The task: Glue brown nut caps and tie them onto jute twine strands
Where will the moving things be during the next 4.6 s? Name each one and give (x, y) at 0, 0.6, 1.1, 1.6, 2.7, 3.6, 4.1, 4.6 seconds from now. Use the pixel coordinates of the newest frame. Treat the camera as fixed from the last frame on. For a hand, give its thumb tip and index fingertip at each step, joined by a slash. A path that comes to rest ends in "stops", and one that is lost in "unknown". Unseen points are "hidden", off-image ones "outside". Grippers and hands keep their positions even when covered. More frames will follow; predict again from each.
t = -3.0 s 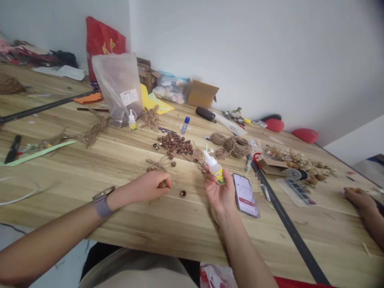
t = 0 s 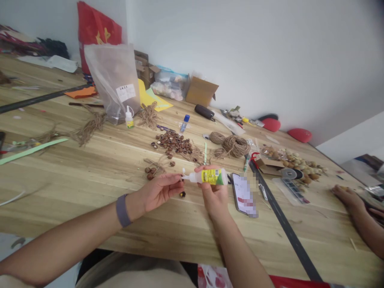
white glue bottle with yellow-green label: (208, 177) (217, 172) (213, 174) (211, 175) (213, 175) stops
left hand: (178, 179)/(180, 176) (182, 183)/(183, 182) (182, 183)/(183, 183) (182, 183)/(182, 183) (183, 182)/(183, 185) (183, 184)/(185, 183) stops
right hand: (199, 182)/(205, 171) (220, 176)/(215, 166) (210, 176)/(209, 168) (208, 178)/(210, 169) (209, 180)/(211, 169) (211, 180)/(214, 169) (211, 182)/(209, 171) (209, 183)/(206, 172)

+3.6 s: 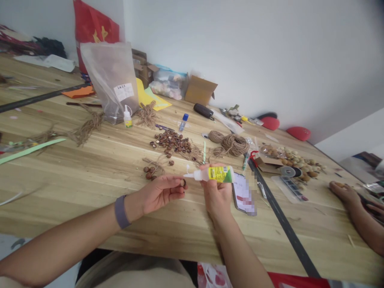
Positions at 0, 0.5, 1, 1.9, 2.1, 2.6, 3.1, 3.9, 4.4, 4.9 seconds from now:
white glue bottle with yellow-green label: (213, 174) (212, 176) (211, 176) (212, 177) (212, 178) (211, 179) (212, 178) (209, 183) (210, 181) (214, 176)
right hand: (209, 178)/(213, 168) (209, 180)/(208, 169) (207, 181)/(205, 171) (208, 184)/(207, 171) (208, 184)/(207, 172) (206, 185)/(207, 172) (208, 186)/(209, 172) (201, 192)/(206, 176) (201, 188)/(206, 173) (210, 181)/(212, 169)

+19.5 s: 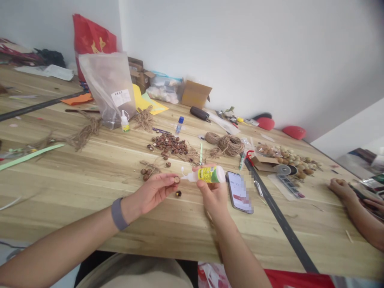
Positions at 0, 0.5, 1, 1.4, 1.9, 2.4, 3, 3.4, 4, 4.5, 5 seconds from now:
white glue bottle with yellow-green label: (206, 174) (212, 174) (209, 174) (207, 165) (196, 171) (192, 173) (188, 173) stops
small brown nut with pale end: (177, 179) (177, 179) (177, 179) (176, 176) (172, 171) (171, 169) (158, 151) (156, 146) (155, 152) (155, 154) (156, 155)
brown nut cap on jute twine: (168, 164) (168, 164) (168, 164) (168, 164) (168, 164) (168, 164) (168, 164) (168, 164) (164, 162) (161, 160) (161, 159)
left hand: (177, 181)/(177, 176) (176, 181)/(178, 176) (174, 181)/(177, 176) (174, 178)/(174, 174) (171, 173)/(171, 169) (170, 170)/(171, 167) (155, 152)/(154, 149) (153, 146)/(153, 144) (154, 152)/(152, 150) stops
right hand: (196, 180)/(202, 169) (206, 179)/(209, 168) (198, 178)/(204, 168) (214, 165)/(216, 165) (197, 166)/(206, 158) (189, 170)/(198, 160) (221, 159)/(222, 159) (188, 164)/(184, 164) (165, 161)/(164, 163) (163, 163)/(161, 165) (163, 164)/(162, 165)

